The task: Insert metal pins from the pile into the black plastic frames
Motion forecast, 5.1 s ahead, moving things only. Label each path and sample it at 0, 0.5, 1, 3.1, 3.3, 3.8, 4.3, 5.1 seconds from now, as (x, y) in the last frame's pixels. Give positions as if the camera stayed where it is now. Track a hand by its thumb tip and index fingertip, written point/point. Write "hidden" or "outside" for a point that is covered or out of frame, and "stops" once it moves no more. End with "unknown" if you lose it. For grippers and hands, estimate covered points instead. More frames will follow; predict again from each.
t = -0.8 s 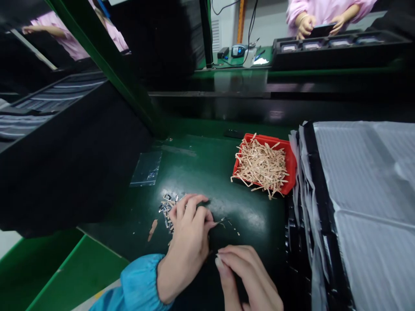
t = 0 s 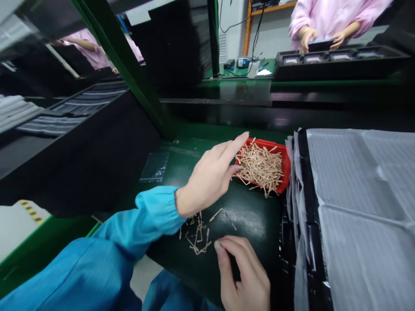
metal pin strip with tan backing: (217, 213) (228, 215) (227, 233) (227, 205) (227, 205) (224, 207) (226, 194) hidden
left hand: (289, 169)/(301, 152) (271, 206)/(271, 214) (285, 215)/(272, 225) (237, 202)/(240, 191) (258, 222)/(266, 207) (265, 212)/(269, 223) (278, 205)/(280, 213) outside
right hand: (279, 246)/(271, 246) (278, 249)/(269, 250) (278, 251)/(262, 256) (291, 216)/(315, 196) (272, 224)/(271, 222) unknown

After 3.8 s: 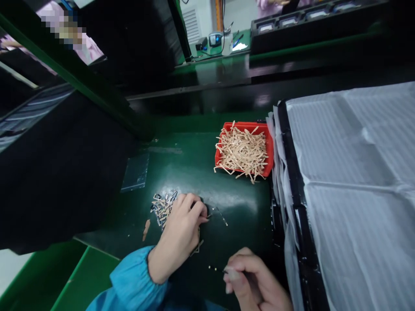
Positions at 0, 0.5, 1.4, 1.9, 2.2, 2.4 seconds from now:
black plastic frame: hidden hidden outside (412, 92) outside (316, 37)
metal pin strip with tan backing: (210, 214) (205, 203) hidden hidden hidden hidden
left hand: (255, 211)/(260, 222) (265, 203)/(268, 210) outside outside unknown

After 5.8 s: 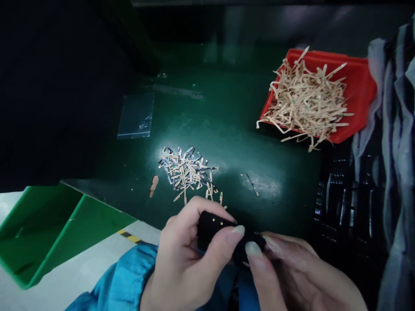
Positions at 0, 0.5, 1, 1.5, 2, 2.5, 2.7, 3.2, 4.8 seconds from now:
left hand: (292, 223)/(288, 223) (305, 239)/(283, 234) (285, 242)/(296, 251) (291, 237)/(296, 244) (288, 238)/(293, 240) (294, 252)/(307, 261) (310, 276)/(327, 284) (329, 300)/(329, 283) (289, 66)/(282, 68)

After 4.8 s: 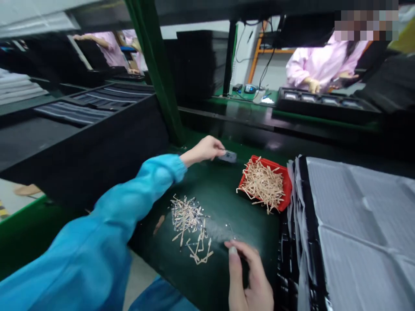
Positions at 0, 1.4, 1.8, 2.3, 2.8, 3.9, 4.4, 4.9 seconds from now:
black plastic frame: (227, 156) (257, 152) (257, 152) (257, 152) (257, 152) hidden hidden hidden
black plastic frame: hidden hidden hidden hidden hidden outside (257, 213) (237, 223)
thin dark metal pin: (231, 232) (231, 232) (239, 244) (211, 211) (185, 180) hidden hidden (238, 244)
left hand: (282, 156)/(279, 155) (283, 221)/(287, 228) (283, 217)/(286, 227) (301, 251)/(302, 253) (224, 181)/(227, 180) outside (303, 222)/(300, 227) (289, 234)/(284, 233)
right hand: (289, 249)/(285, 245) (296, 269)/(289, 281) (296, 253)/(291, 250) (295, 262)/(288, 260) (309, 244)/(301, 240) unknown

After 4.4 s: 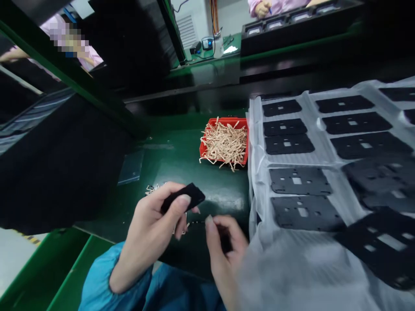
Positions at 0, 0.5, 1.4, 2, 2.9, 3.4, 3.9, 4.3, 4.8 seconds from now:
black plastic frame: (184, 200) (181, 205) (188, 200) (197, 199) (182, 206) (185, 208) (185, 213) (181, 223) (170, 229)
thin dark metal pin: hidden (211, 224) (217, 217) (220, 218) hidden hidden hidden hidden hidden
left hand: (247, 190)/(249, 195) (248, 204)/(251, 203) (256, 214)/(269, 211) (251, 202)/(264, 217) (242, 206)/(245, 218) (245, 203)/(238, 214) (245, 216)/(243, 223) (250, 230)/(254, 242) (249, 251)/(247, 248)

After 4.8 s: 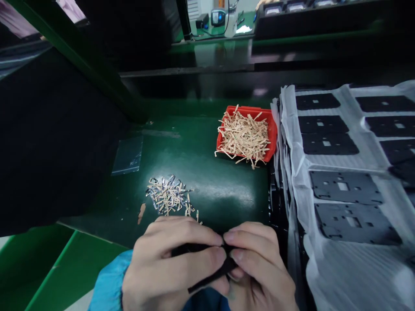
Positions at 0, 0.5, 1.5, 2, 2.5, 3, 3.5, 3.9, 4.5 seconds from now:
black plastic frame: (204, 262) (206, 165) (207, 101) (207, 101) (207, 101) (207, 101) (207, 101) (207, 101) hidden
thin dark metal pin: hidden hidden hidden (195, 231) (197, 231) (195, 234) (199, 218) (161, 176) (198, 192)
tan backing strip: hidden hidden hidden hidden hidden hidden (201, 226) (228, 170) hidden

